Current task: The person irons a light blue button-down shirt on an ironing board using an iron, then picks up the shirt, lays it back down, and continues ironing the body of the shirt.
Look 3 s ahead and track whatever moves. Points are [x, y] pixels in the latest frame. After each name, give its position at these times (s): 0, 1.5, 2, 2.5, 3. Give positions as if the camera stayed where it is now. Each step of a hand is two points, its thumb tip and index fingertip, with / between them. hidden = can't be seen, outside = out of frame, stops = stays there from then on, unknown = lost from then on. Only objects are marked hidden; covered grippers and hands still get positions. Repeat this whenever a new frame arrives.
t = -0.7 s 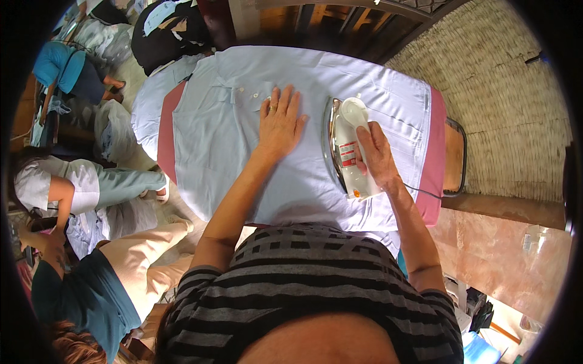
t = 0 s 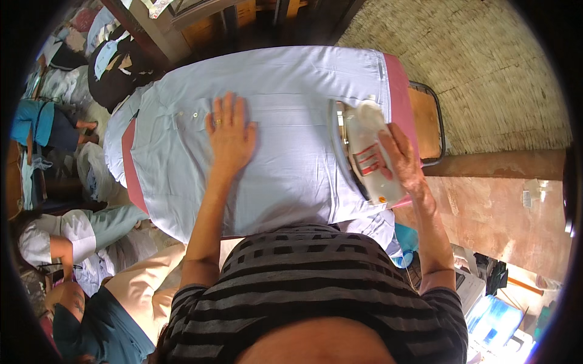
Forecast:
white clothes iron: [366, 153] [397, 128] [437, 138] [438, 132] [438, 132]
left hand: [257, 123]/[244, 99] [360, 172]/[365, 161] [360, 145]/[368, 139] [363, 108]/[373, 111] [376, 108]/[384, 107]
right hand: [377, 135]/[379, 143] [399, 118]/[403, 116] [444, 115]/[441, 125] [438, 123]/[448, 120] [377, 154]/[382, 154]

